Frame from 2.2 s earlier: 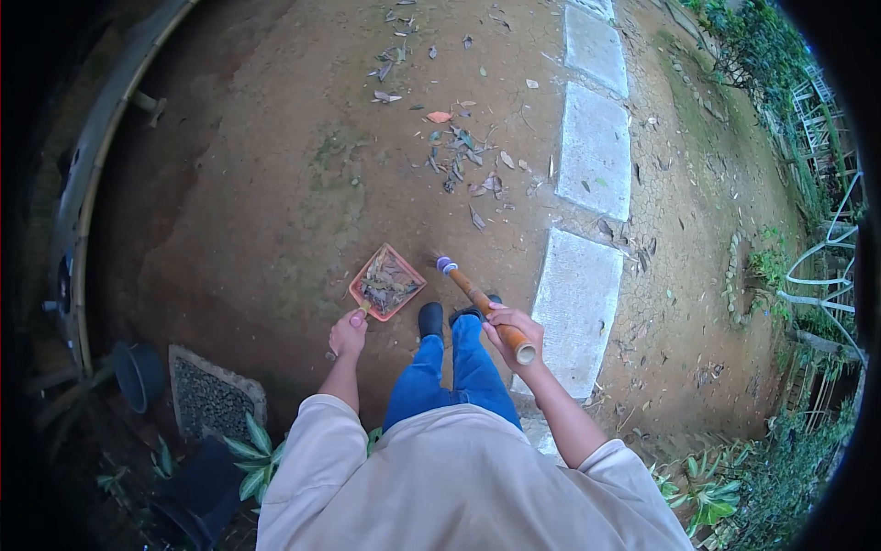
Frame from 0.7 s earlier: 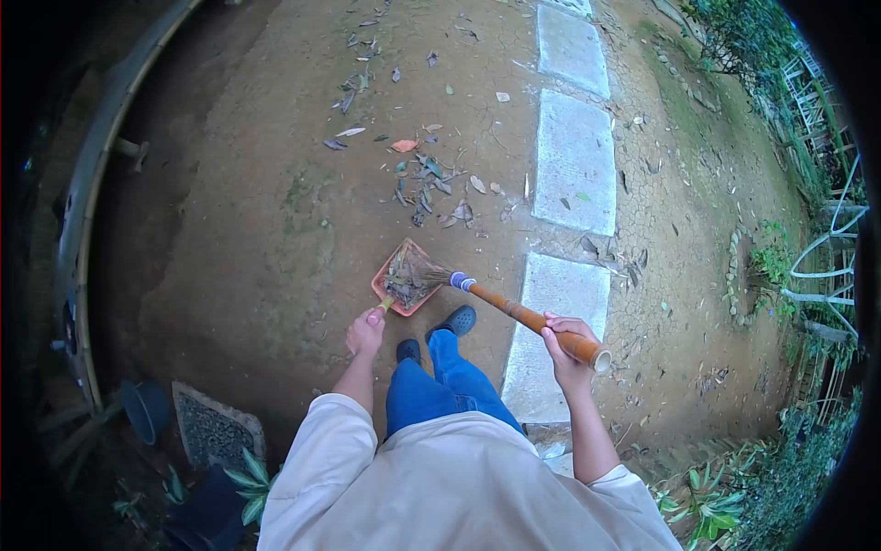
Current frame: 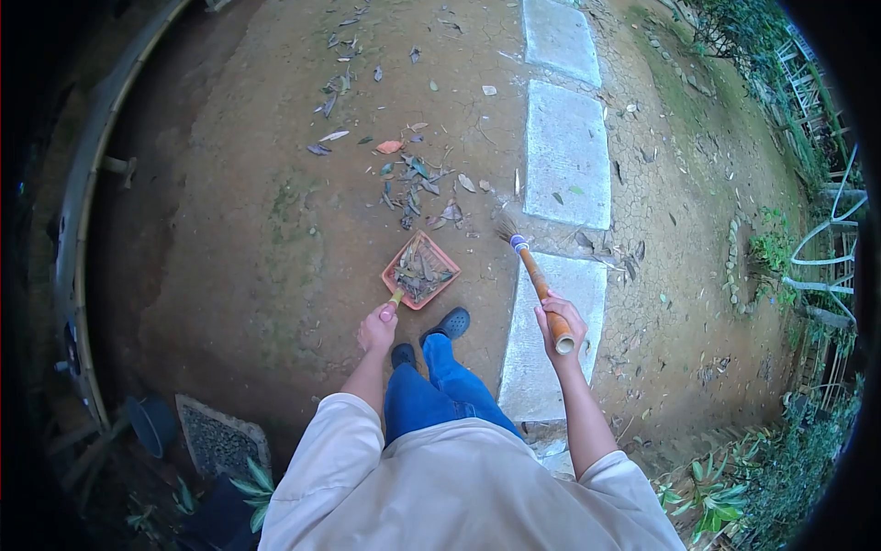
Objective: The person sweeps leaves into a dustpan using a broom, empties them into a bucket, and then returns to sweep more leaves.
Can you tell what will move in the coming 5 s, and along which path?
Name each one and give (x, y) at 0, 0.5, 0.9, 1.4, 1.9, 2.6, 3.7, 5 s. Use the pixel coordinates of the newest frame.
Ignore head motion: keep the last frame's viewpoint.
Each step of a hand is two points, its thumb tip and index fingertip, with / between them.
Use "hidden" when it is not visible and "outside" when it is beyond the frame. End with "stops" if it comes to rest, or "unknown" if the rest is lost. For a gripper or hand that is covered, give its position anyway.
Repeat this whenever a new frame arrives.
orange long-handled dustpan: (418, 271) (420, 267) (416, 262) (417, 254) (422, 251) (423, 234) (413, 212) (434, 225)
bamboo-handled broom: (535, 280) (522, 290) (533, 255) (509, 251) (526, 253) (537, 208) (528, 173) (563, 227)
pile of dry leaves: (420, 271) (420, 269) (419, 262) (419, 254) (423, 251) (426, 231) (414, 210) (436, 224)
left hand: (394, 317)/(386, 305) (391, 315)/(384, 303) (391, 308)/(382, 296) (397, 301)/(387, 289) (393, 298)/(383, 286) (399, 273)/(393, 263) (392, 257)/(384, 247) (415, 263)/(407, 251)
right hand: (537, 310)/(545, 310) (559, 324)/(569, 323) (552, 281)/(562, 280) (523, 278)/(529, 275) (563, 284)/(574, 283) (551, 238)/(558, 238) (560, 196)/(568, 193) (594, 270)/(598, 263)

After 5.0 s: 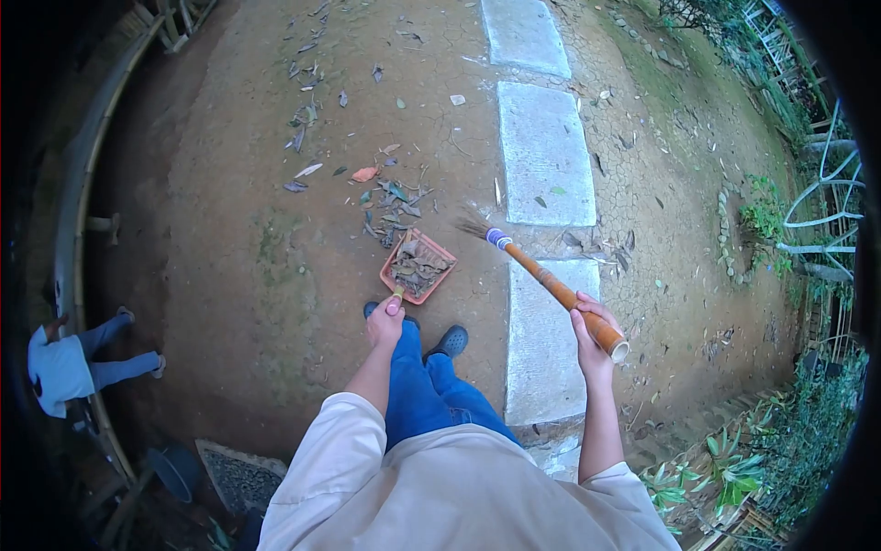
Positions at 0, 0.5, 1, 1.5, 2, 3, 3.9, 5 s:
orange long-handled dustpan: (416, 267) (434, 272) (448, 285) (432, 298) (395, 260) (367, 246) (358, 254) (351, 263)
bamboo-handled broom: (540, 274) (539, 292) (584, 330) (575, 326) (506, 254) (451, 284) (426, 302) (397, 317)
pile of dry leaves: (417, 266) (437, 269) (451, 282) (435, 297) (397, 259) (370, 246) (359, 254) (354, 263)
left hand: (402, 309)/(393, 297) (417, 313)/(408, 300) (413, 321)/(401, 308) (395, 319)/(384, 306) (365, 287)/(361, 274) (339, 277)/(342, 264) (325, 284)/(328, 271) (313, 290)/(315, 277)
right hand: (573, 314)/(577, 307) (557, 326)/(561, 321) (612, 367)/(619, 363) (590, 351)/(597, 348) (519, 287)/(525, 285) (476, 336)/(482, 333) (448, 354)/(454, 353) (422, 363)/(428, 362)

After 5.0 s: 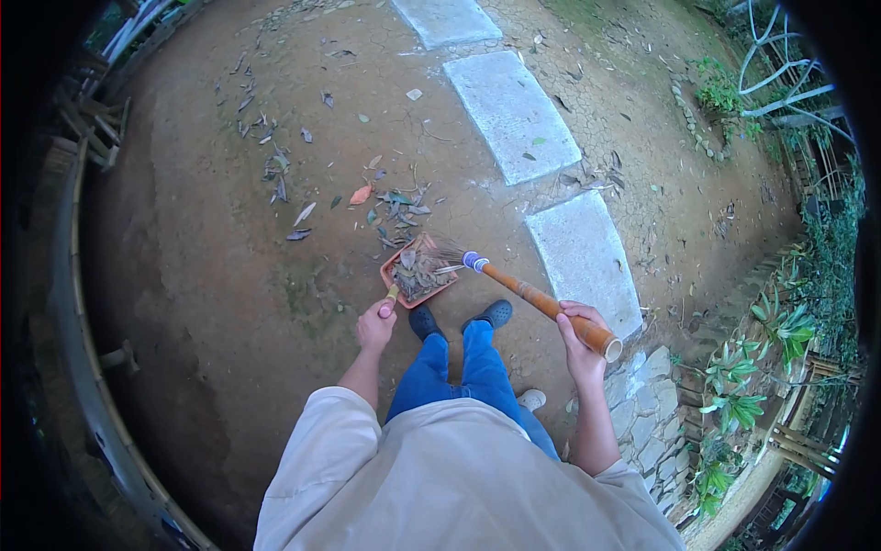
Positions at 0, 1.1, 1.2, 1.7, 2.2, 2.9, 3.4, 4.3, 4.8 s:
orange long-handled dustpan: (417, 273) (361, 308) (363, 310) (363, 322) (358, 333) (364, 338) (374, 361) (375, 394) (367, 389)
bamboo-handled broom: (522, 289) (460, 296) (452, 308) (459, 321) (413, 303) (460, 343) (498, 356) (460, 440) (443, 415)
pile of dry leaves: (420, 271) (364, 308) (365, 308) (363, 319) (358, 330) (364, 335) (375, 359) (376, 393) (368, 388)
left hand: (393, 313)/(388, 301) (356, 350)/(346, 341) (355, 350)/(344, 341) (357, 364)/(345, 357) (357, 374)/(344, 370) (359, 384)/(347, 380) (368, 409)/(357, 403) (375, 433)/(363, 426) (371, 425)/(359, 420)
right hand: (559, 316)/(565, 313) (486, 326)/(490, 323) (487, 336)/(490, 332) (508, 342)/(512, 338) (449, 322)/(451, 318) (518, 363)/(522, 359) (540, 378)/(543, 376) (508, 459)/(513, 457) (489, 434)/(493, 432)

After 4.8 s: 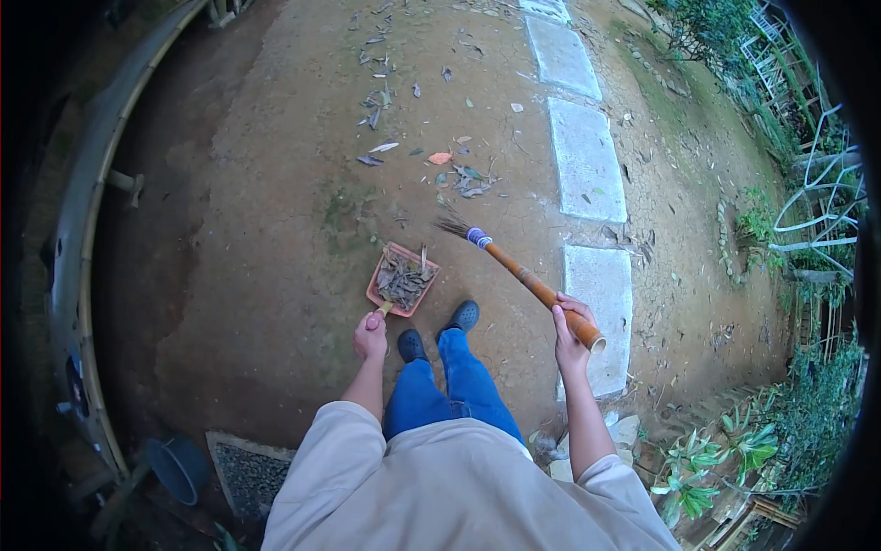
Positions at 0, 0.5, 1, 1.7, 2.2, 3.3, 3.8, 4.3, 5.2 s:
orange long-handled dustpan: (401, 281) (408, 259) (417, 253) (429, 244) (433, 239) (431, 189) (424, 184) stops
bamboo-handled broom: (520, 273) (486, 207) (513, 222) (525, 222) (550, 220) (537, 138) (523, 149) (532, 131) (533, 134)
pile of dry leaves: (402, 280) (408, 258) (416, 251) (428, 241) (434, 238) (431, 189) (424, 183) stops
left hand: (382, 320)/(371, 312) (398, 301)/(385, 299) unknown
right hand: (555, 308)/(561, 306) (514, 229)/(518, 225) (558, 238)/(562, 234) (545, 253)/(550, 248) (586, 247)/(591, 243) (557, 158)/(560, 156) (564, 161)/(567, 157) (563, 151)/(566, 148) (571, 151)/(575, 149)

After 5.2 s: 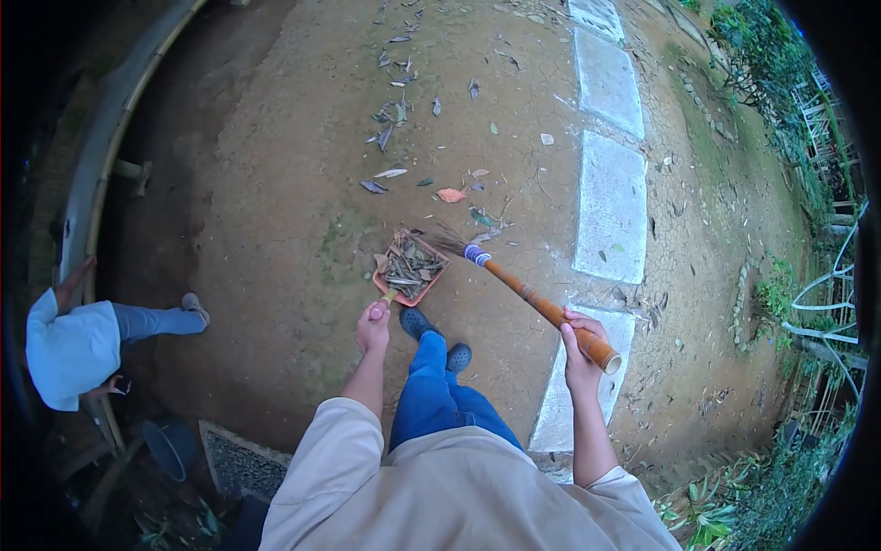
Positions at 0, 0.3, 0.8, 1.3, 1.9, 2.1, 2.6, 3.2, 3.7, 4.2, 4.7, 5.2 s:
orange long-handled dustpan: (409, 269) (403, 268) (397, 264) (388, 261) (383, 265) (384, 264) (376, 267) (360, 270) (328, 255) (243, 229) (156, 287) (132, 354)
bamboo-handled broom: (523, 291) (520, 260) (476, 266) (491, 247) (465, 265) (478, 259) (435, 218) (436, 246) (379, 164) (240, 95) (121, 189) (77, 283)
pile of dry leaves: (409, 264) (403, 264) (395, 261) (389, 257) (384, 262) (385, 261) (376, 264) (360, 266) (327, 250) (240, 226) (154, 285) (130, 353)
left hand: (389, 312)/(375, 302) (383, 309)/(369, 301) (380, 306)/(367, 298) (369, 306)/(356, 298) (367, 308)/(353, 301) (367, 310)/(354, 303) (358, 313)/(346, 308) (347, 312)/(333, 309) (310, 301)/(299, 302) (233, 284)/(229, 293) (170, 323)/(169, 325) (143, 383)/(146, 388)
right hand: (563, 327)/(569, 325) (550, 290)/(556, 289) (507, 286)/(513, 283) (533, 274)/(537, 271) (498, 293)/(503, 289) (522, 285)/(528, 283) (462, 244)/(466, 239) (488, 257)/(495, 252) (440, 155)/(447, 147) (270, 67)/(272, 57) (126, 168)/(120, 157) (73, 265)/(68, 258)

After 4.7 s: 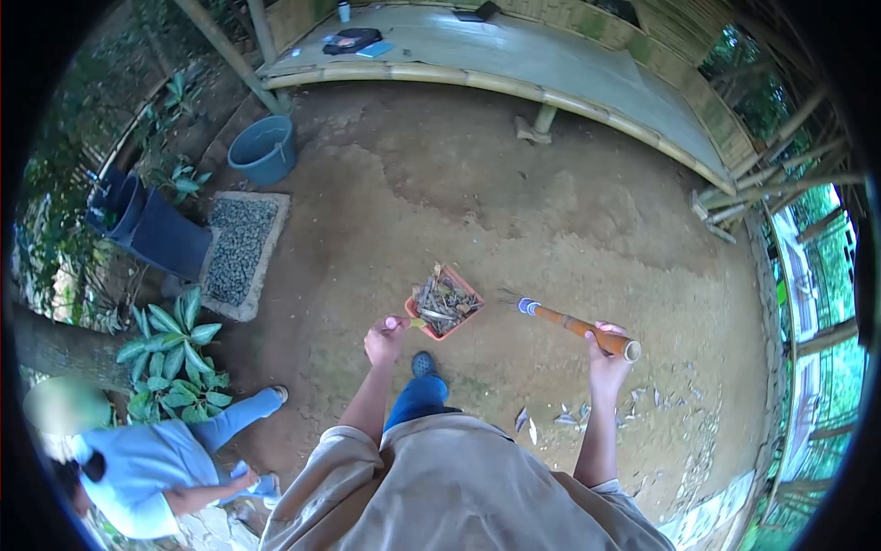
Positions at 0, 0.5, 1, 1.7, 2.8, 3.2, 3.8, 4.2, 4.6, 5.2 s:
orange long-handled dustpan: (442, 303) (360, 228) (303, 175) (238, 134) (221, 93) (228, 89) (221, 84) (214, 81) (217, 89) (208, 79)
bamboo-handled broom: (566, 322) (457, 182) (363, 102) (283, 68) (246, 55) (248, 57) (240, 57) stops
pile of dry leaves: (443, 299) (357, 219) (300, 164) (234, 125) (220, 85) (230, 82) (221, 81) (216, 80) stops
left hand: (403, 327)/(399, 321) (327, 248)/(322, 246) (276, 196)/(269, 199) (207, 153)/(202, 160) (212, 95)/(209, 93) (232, 94)/(229, 92) (219, 90)/(216, 88) (216, 93)/(216, 88) (216, 98)/(216, 94) (207, 91)/(208, 87)
right hand: (588, 337)/(603, 329) (483, 183)/(494, 172) (375, 97)/(379, 89) (289, 61)/(292, 54) (248, 52)/(250, 48) (250, 55)/(252, 51) (242, 54)/(245, 51) (243, 56)/(245, 52) (239, 59)/(241, 54) (237, 61)/(239, 58)

